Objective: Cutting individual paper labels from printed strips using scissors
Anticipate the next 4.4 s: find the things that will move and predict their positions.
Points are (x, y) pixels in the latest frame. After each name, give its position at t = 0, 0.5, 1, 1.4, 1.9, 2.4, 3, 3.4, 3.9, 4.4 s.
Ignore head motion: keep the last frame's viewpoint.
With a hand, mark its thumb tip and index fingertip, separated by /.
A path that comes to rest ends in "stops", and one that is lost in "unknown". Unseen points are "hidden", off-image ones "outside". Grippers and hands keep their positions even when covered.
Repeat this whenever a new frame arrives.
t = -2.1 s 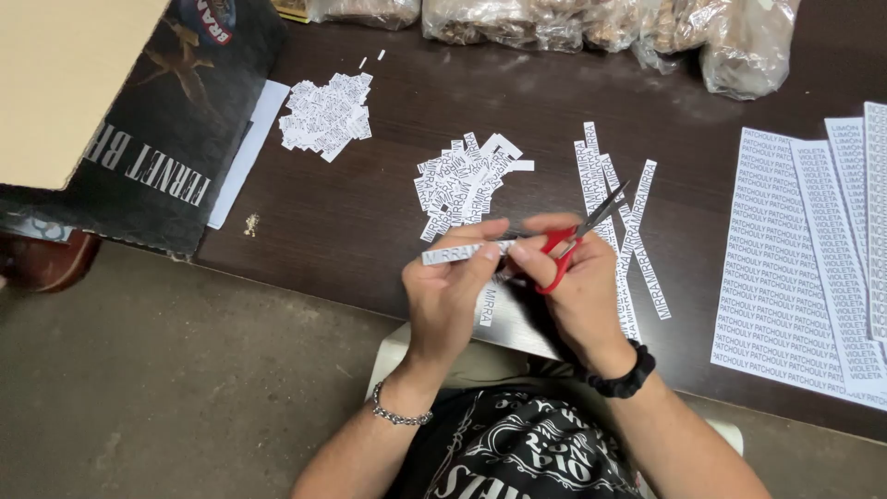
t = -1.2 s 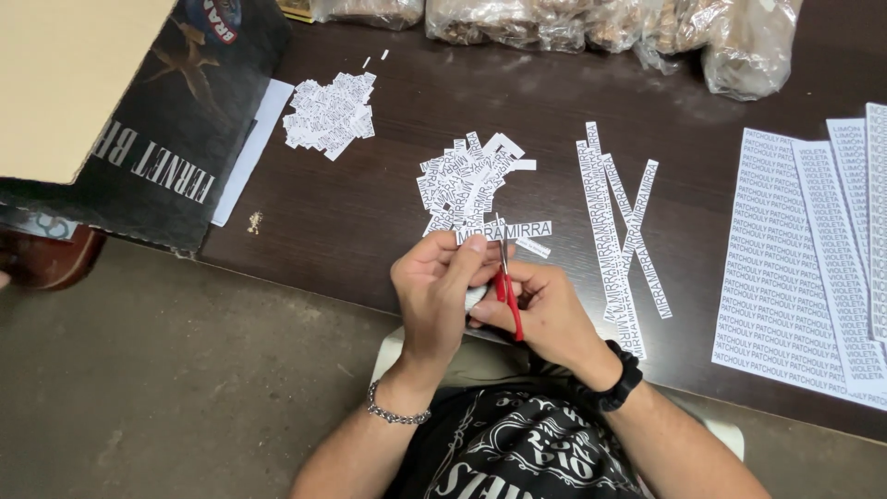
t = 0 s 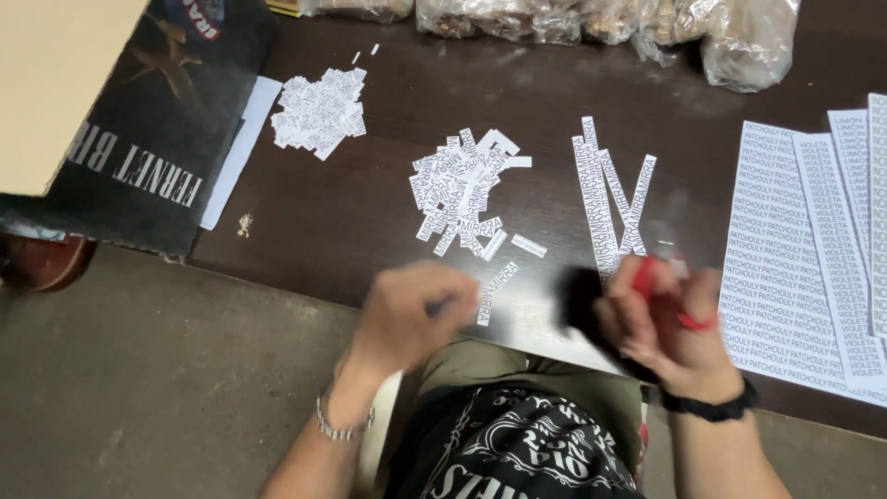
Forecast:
red-handled scissors: (665, 288) (840, 347) (842, 388) (849, 350) (711, 261) (637, 240) (528, 281) (519, 274) (516, 272) (581, 225)
MIRRA paper strip: (635, 215) (635, 215) (627, 232) (706, 214) (626, 237) (466, 251) (457, 232) (458, 239) (454, 239) (439, 247)
left hand: (472, 295)/(475, 302) (587, 324)/(564, 241) (624, 203)/(663, 156) (676, 176)/(713, 139) (585, 224)/(562, 108) (544, 272)/(539, 276) (493, 240)/(505, 238) (500, 239)/(512, 247) (494, 238)/(504, 243) (501, 245)/(509, 246)
right hand: (683, 283)/(618, 295) (886, 399)/(763, 374) (867, 430)/(760, 394) (748, 334)/(771, 330) (640, 263)/(667, 257) (575, 252)/(600, 237) (495, 323)/(493, 288) (482, 317)/(483, 287) (477, 312)/(478, 291) (523, 240)/(536, 217)

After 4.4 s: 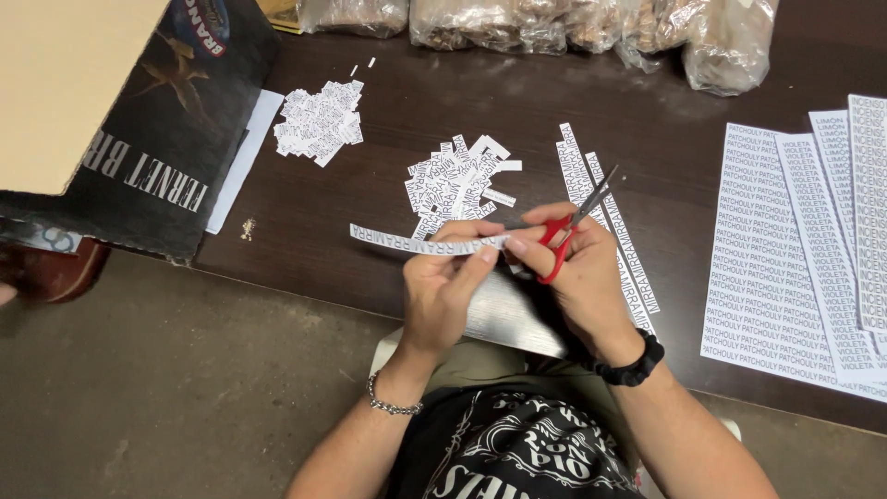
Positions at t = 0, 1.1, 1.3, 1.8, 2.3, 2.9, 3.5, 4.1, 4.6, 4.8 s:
red-handled scissors: (571, 226) (508, 275) (506, 274) (571, 230) (504, 287) (502, 279) (545, 257) (575, 204) (557, 221) (504, 255)
MIRRA paper strip: (432, 247) (454, 244) (453, 245) (452, 256) (464, 237) (472, 246) (448, 255) (474, 232) (448, 206) (470, 201)
left hand: (492, 245)/(501, 246) (478, 233)/(483, 243) (476, 233)/(481, 240) (498, 254)/(500, 254) (480, 237)/(481, 248) (489, 237)/(494, 261) (485, 247)/(492, 246) (470, 238)/(471, 230) (440, 211)/(448, 212) (469, 206)/(474, 209)
right hand: (515, 241)/(528, 220) (471, 307)/(477, 300) (469, 305)/(474, 301) (509, 250)/(526, 218) (474, 326)/(470, 294) (467, 309)/(467, 300) (497, 266)/(503, 247) (514, 228)/(529, 202) (509, 255)/(520, 222) (476, 296)/(481, 270)

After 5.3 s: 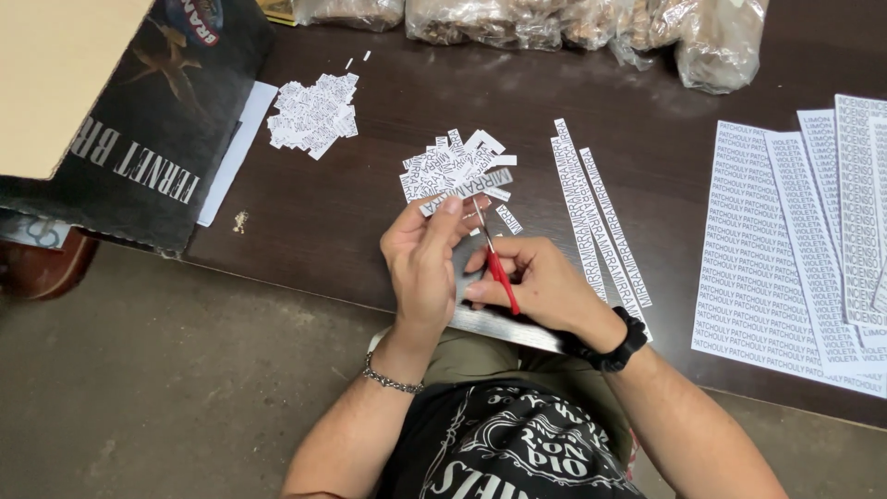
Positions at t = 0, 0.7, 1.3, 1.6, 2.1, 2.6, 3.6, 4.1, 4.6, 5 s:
red-handled scissors: (493, 258) (497, 253) (496, 246) (682, 241) (801, 356) (685, 314) (609, 267) (625, 228) (533, 261) (494, 269)
MIRRA paper strip: (466, 193) (485, 212) (454, 214) hidden hidden hidden hidden hidden hidden hidden
MIRRA paper strip: (577, 219) (577, 219) (577, 219) (577, 219) (577, 219) (564, 239) (531, 299) (468, 270) (394, 224) (419, 238)
left hand: (455, 199)/(465, 200) (483, 214)/(487, 230) (472, 211)/(477, 219) (484, 249)/(430, 285) (575, 283)/(570, 227) (570, 366)/(581, 335) (541, 358)/(518, 315) (392, 345)/(330, 234) (421, 209)/(430, 228) (451, 228)/(456, 240)
right hand: (468, 294)/(472, 274) (461, 281)/(476, 283) (473, 273)/(475, 280) (724, 255)/(640, 270) (816, 383)/(722, 371) (673, 350)/(600, 292) (550, 280)/(548, 271) (558, 238)/(575, 205) (492, 300)/(484, 264) (451, 304)/(461, 296)

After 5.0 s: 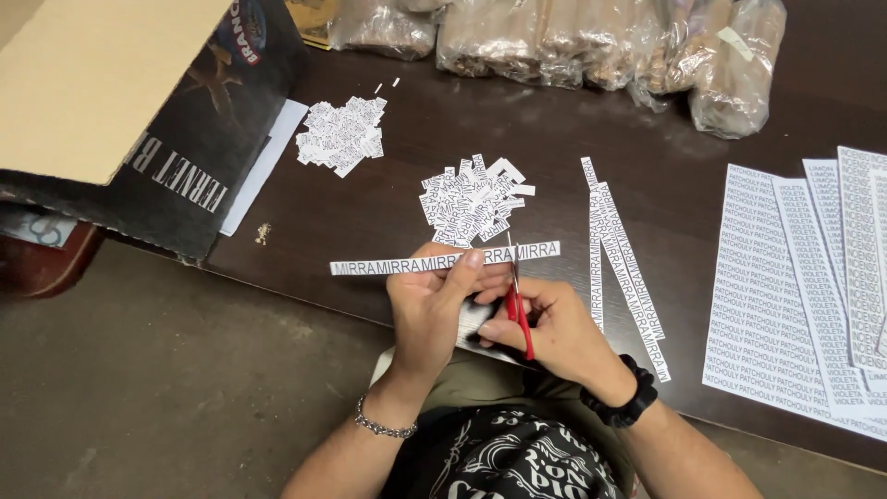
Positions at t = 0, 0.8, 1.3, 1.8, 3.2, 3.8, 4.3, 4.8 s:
red-handled scissors: (517, 295) (534, 277) (558, 266) (517, 296) (545, 282) (517, 301) (519, 298) (572, 252)
MIRRA paper strip: (443, 261) (412, 255) (424, 242) (464, 256) (448, 235) (487, 261) (489, 264) (483, 271)
left hand: (479, 253)/(482, 265) (464, 240)/(466, 251) (444, 236)/(451, 249) (484, 251)/(487, 260) (449, 237)/(456, 247) (496, 260)/(498, 272) (495, 261)/(501, 275) (508, 271)/(512, 263)
right hand: (474, 327)/(482, 320) (496, 277)/(493, 264) (524, 279)/(514, 264) (483, 334)/(478, 304) (510, 307)/(502, 275) (477, 330)/(482, 318) (475, 327)/(485, 325) (518, 269)/(531, 236)

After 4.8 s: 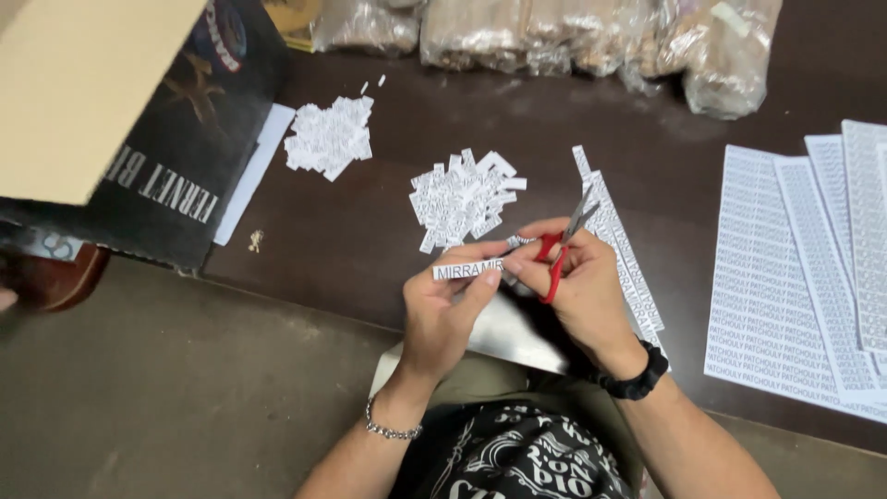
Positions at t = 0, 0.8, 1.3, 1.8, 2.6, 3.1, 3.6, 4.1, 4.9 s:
red-handled scissors: (563, 244) (500, 290) (498, 286) (516, 274) (774, 376) (619, 321) (659, 269) (525, 309) (512, 303)
MIRRA paper strip: (474, 268) (490, 245) (491, 247) (469, 227) hidden hidden hidden hidden hidden
MIRRA paper strip: (591, 262) (591, 262) (591, 262) (591, 262) (573, 285) (565, 366) (497, 322) (427, 274) (437, 278)
left hand: (495, 267)/(500, 259) (483, 250)/(491, 257) (484, 253)/(491, 259) (482, 231)/(485, 256) (565, 380)/(580, 346) (562, 404)/(558, 398) (483, 397)/(492, 334) (478, 246)/(488, 258) (497, 259)/(502, 261)
right hand: (508, 264)/(520, 229) (472, 329)/(474, 311) (459, 320)/(467, 314) (517, 264)/(483, 298) (759, 396)/(700, 379) (557, 336)/(568, 328) (579, 271)/(599, 232) (488, 357)/(485, 318) (473, 340)/(476, 320)

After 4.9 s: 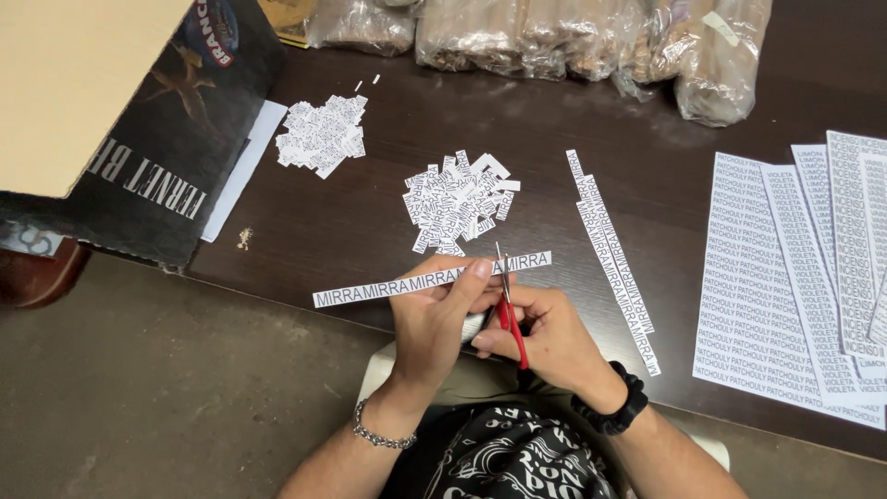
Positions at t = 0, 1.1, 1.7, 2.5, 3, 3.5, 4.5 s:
red-handled scissors: (507, 306) (548, 256) (503, 301) (506, 289) (558, 245) (497, 304) (500, 293)
MIRRA paper strip: (432, 280) (423, 239) (436, 248) (453, 260) (453, 269) (469, 246) (456, 262)
left hand: (494, 261)/(498, 264) (442, 225)/(450, 236) (450, 235)/(459, 243) (485, 250)/(487, 256) (493, 261)/(492, 263) (472, 245)/(478, 257) (470, 258)/(475, 272)
right hand: (468, 343)/(471, 323) (504, 281)/(502, 252) (476, 345)/(470, 311) (468, 324)/(469, 312) (502, 264)/(516, 231) (465, 344)/(459, 305) (465, 324)/(466, 313)

